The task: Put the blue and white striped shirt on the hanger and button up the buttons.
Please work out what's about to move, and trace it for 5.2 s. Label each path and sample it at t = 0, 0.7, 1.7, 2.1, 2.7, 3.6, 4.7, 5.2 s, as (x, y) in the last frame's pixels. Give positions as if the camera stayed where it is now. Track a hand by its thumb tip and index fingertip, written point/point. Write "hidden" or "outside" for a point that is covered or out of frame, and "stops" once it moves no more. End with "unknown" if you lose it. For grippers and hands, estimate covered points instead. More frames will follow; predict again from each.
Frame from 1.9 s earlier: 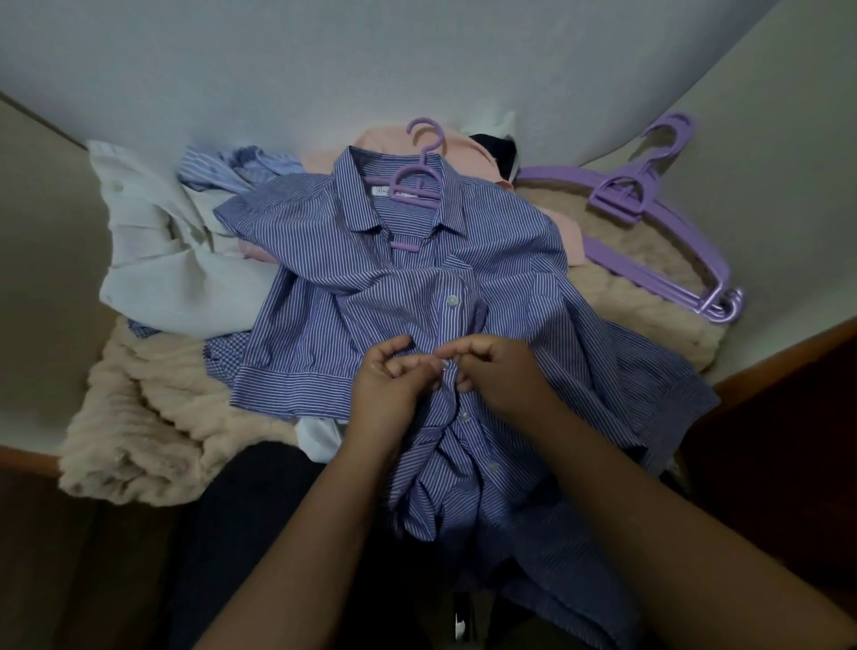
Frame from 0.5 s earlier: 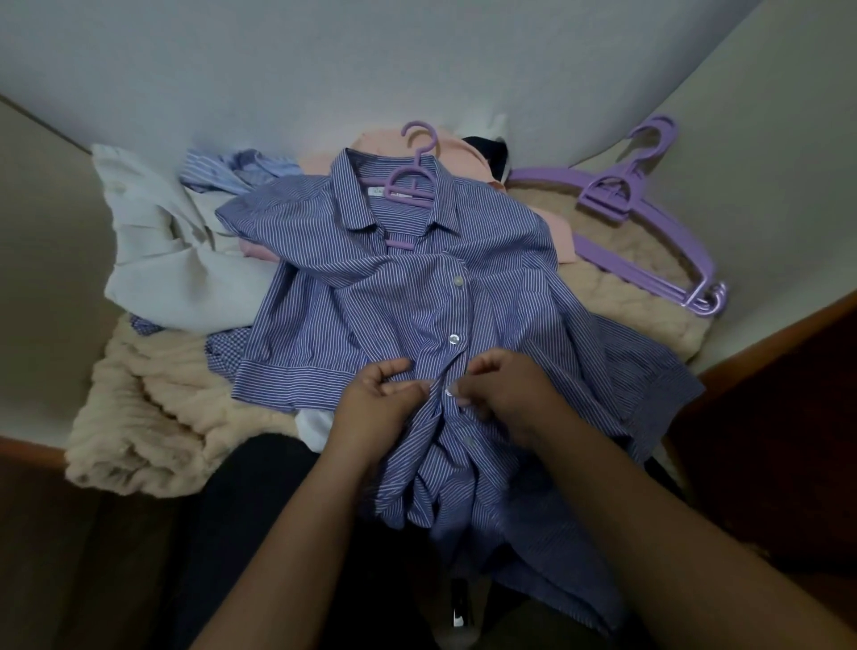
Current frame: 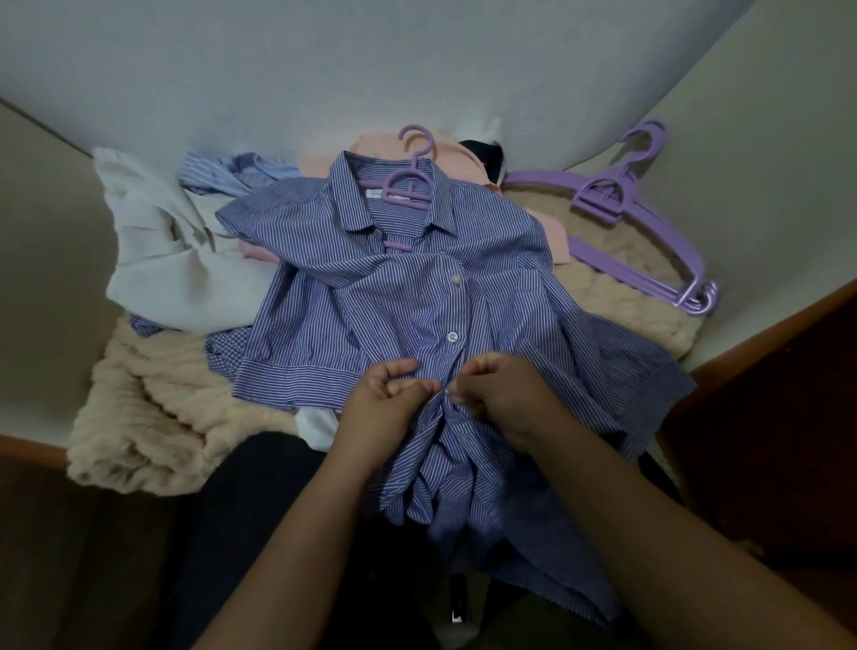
blue and white striped shirt: (445, 342) (444, 345) (443, 344) (441, 322) (422, 311) (422, 316) (420, 317) (435, 319)
left hand: (435, 382)/(421, 364) (444, 400)/(433, 386) (440, 400)/(444, 383) (423, 314)/(425, 263) (400, 267)/(395, 221) (405, 288)/(389, 322) (400, 295)/(404, 305) (450, 324)/(438, 305)
right hand: (452, 392)/(460, 380) (444, 388)/(448, 379) (450, 400)/(437, 377) (447, 288)/(439, 257) (444, 240)/(438, 215) (428, 305)/(433, 304) (428, 304)/(430, 304) (458, 302)/(447, 292)

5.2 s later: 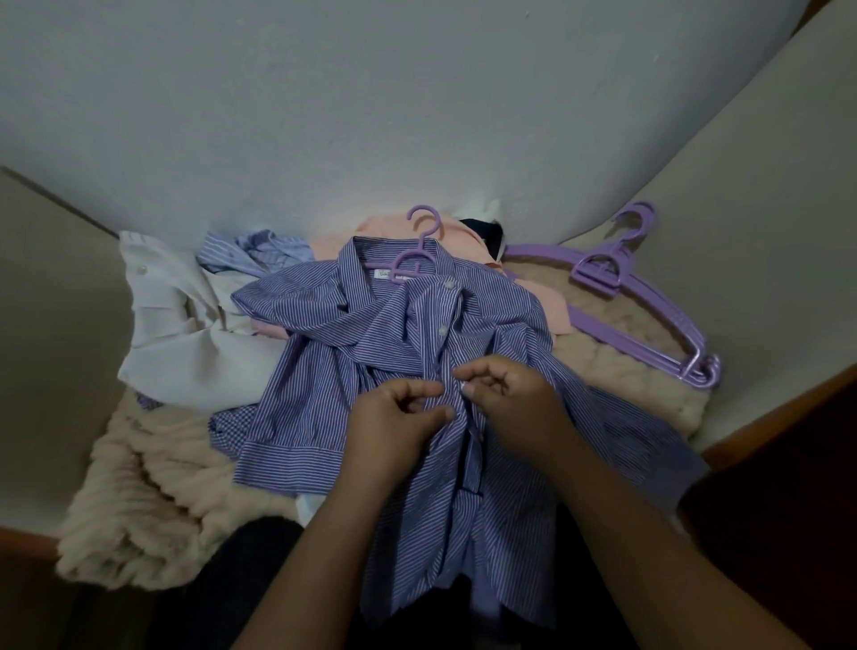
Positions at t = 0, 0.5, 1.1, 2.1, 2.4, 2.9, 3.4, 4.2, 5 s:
left hand: (455, 407)/(443, 388) (472, 434)/(446, 373) (447, 443)/(425, 397) (446, 427)/(438, 409) (434, 405)/(425, 392) (413, 418)/(381, 365) (412, 379)/(402, 362) (423, 380)/(403, 359) (436, 408)/(418, 381)
right hand: (462, 384)/(452, 377) (457, 411)/(448, 401) (454, 424)/(447, 420) (453, 411)/(444, 413) (454, 398)/(438, 400) (449, 330)/(433, 325) (482, 368)/(467, 366) (454, 380)/(458, 366) (448, 395)/(456, 370)

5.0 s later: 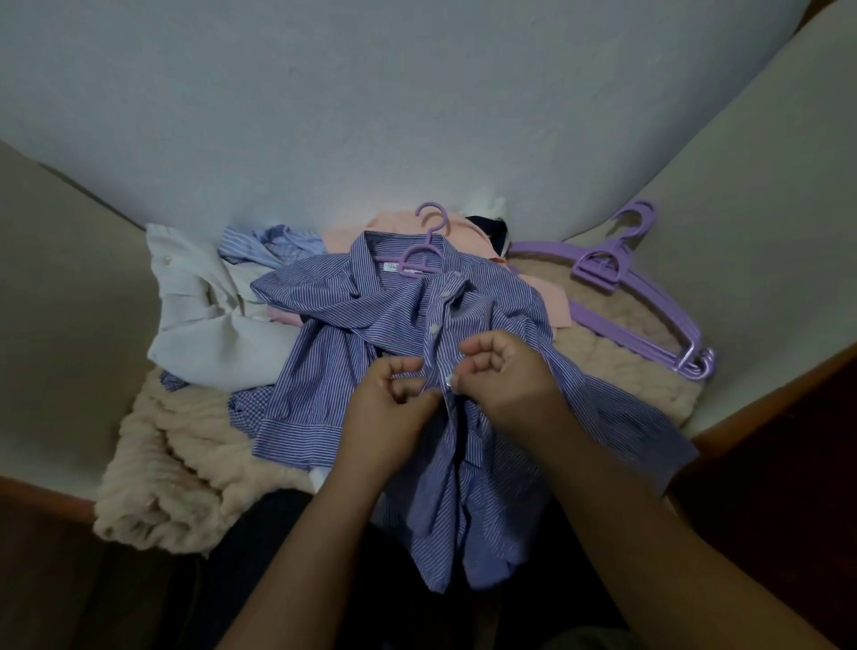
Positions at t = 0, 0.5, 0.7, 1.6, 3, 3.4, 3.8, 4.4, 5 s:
blue and white striped shirt: (442, 382) (446, 384) (445, 386) (444, 387) (442, 378) (447, 383) (446, 382) (437, 367) (429, 344)
left hand: (439, 389)/(423, 363) (445, 403)/(431, 373) (441, 405)/(428, 368) (449, 407)/(425, 372) (446, 411)/(441, 407) (449, 411)/(447, 410) (443, 411)/(442, 401) (414, 314)/(409, 302) (379, 249)/(391, 239)
right hand: (450, 376)/(458, 353) (459, 392)/(463, 369) (456, 396)/(459, 372) (463, 400)/(445, 400) (456, 400)/(442, 387) (455, 401)/(445, 388) (448, 399)/(442, 382) (443, 306)/(438, 292) (428, 235)/(424, 227)

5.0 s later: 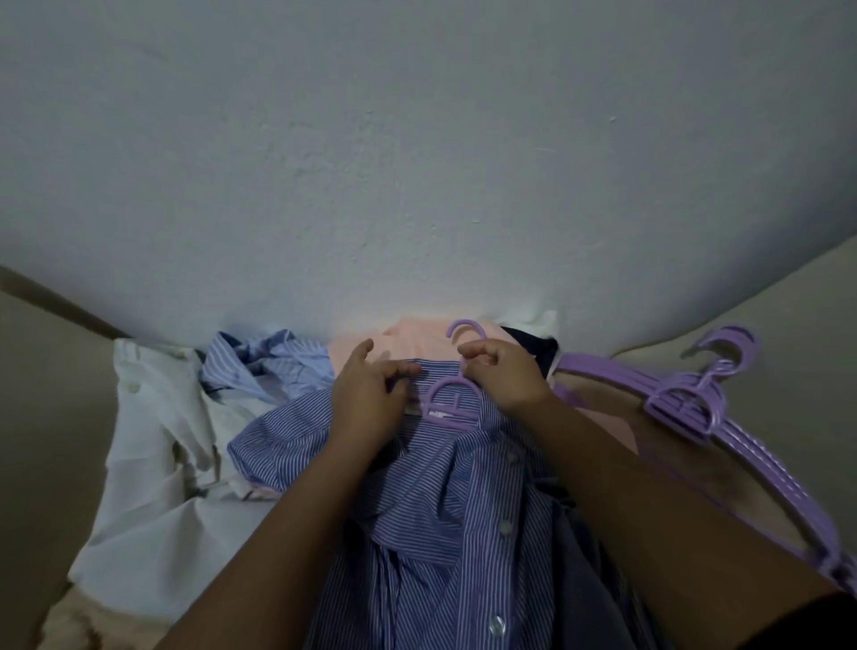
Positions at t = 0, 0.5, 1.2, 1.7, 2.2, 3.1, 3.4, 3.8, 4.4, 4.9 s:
blue and white striped shirt: (462, 523) (465, 534) outside hidden hidden hidden hidden hidden hidden hidden
purple plastic hanger: (453, 409) (453, 387) hidden hidden hidden hidden hidden hidden hidden hidden
left hand: (401, 382)/(415, 367) (385, 359)/(412, 331) (554, 278)/outside unknown
right hand: (463, 364)/(458, 349) (478, 320)/(460, 301) unknown

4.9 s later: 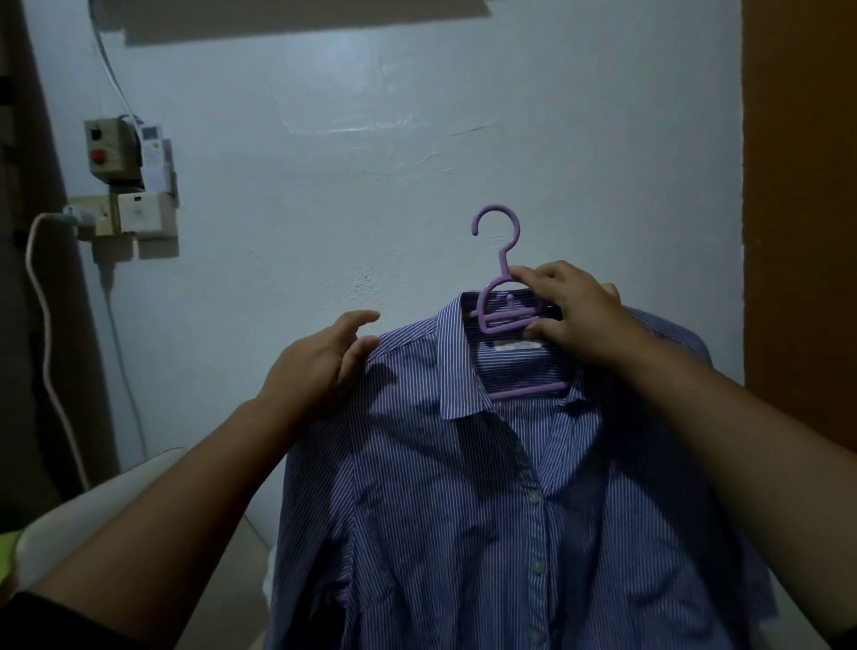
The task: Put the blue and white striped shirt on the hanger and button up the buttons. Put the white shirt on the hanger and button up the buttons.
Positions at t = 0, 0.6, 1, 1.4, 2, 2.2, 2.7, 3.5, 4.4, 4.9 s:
blue and white striped shirt: (516, 496) (478, 505) (433, 513) (381, 530) (215, 579) (194, 623) (202, 649) outside stops
purple plastic hanger: (510, 318) (456, 322) (409, 338) (339, 356) (72, 398) (13, 466) hidden hidden hidden hidden
white shirt with pink collar: (305, 556) (305, 556) (305, 556) (305, 556) (305, 556) (305, 556) (305, 556) (305, 556) outside outside
left hand: (375, 336)/(373, 305) (384, 421)/(364, 321) (322, 432)/(314, 340) (264, 454)/(245, 369) (47, 485)/outside (4, 537)/outside (21, 534)/outside (334, 538)/(318, 492) (464, 621)/(449, 578) (469, 607)/(468, 615)
right hand: (521, 323)/(509, 259) (462, 332)/(456, 267) (418, 348)/(410, 283) (349, 379)/(367, 313) (152, 462)/(191, 400) (126, 485)/(165, 424) (116, 513)/(155, 453) (361, 537)/(387, 487) (492, 620)/(506, 587) (490, 626)/(497, 611)

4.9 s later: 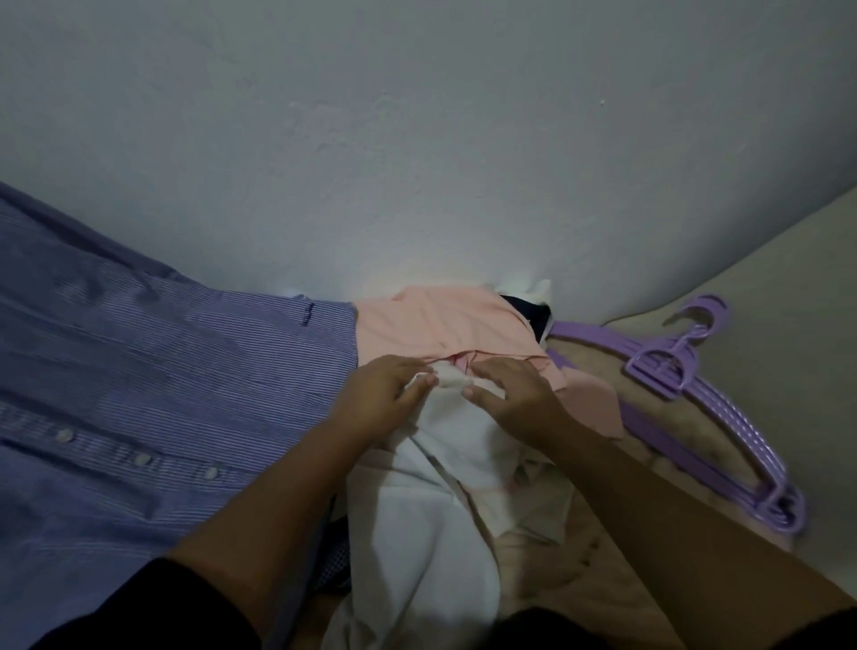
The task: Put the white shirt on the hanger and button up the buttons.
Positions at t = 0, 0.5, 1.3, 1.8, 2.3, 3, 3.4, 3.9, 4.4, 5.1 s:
white shirt with pink collar: (435, 496) (432, 544) (427, 519) (433, 533) (729, 648) outside hidden hidden hidden (462, 469)
left hand: (434, 374)/(432, 374) (438, 480)/(405, 511) (416, 379)/(411, 397) (423, 297)/(450, 327) (708, 163)/(684, 212) outside/(785, 185) outside/(492, 134) unknown
right hand: (461, 389)/(470, 367) (480, 491)/(481, 466) (446, 370)/(446, 357) (482, 328)/(472, 294) outside (844, 471)/(827, 475) outside unknown

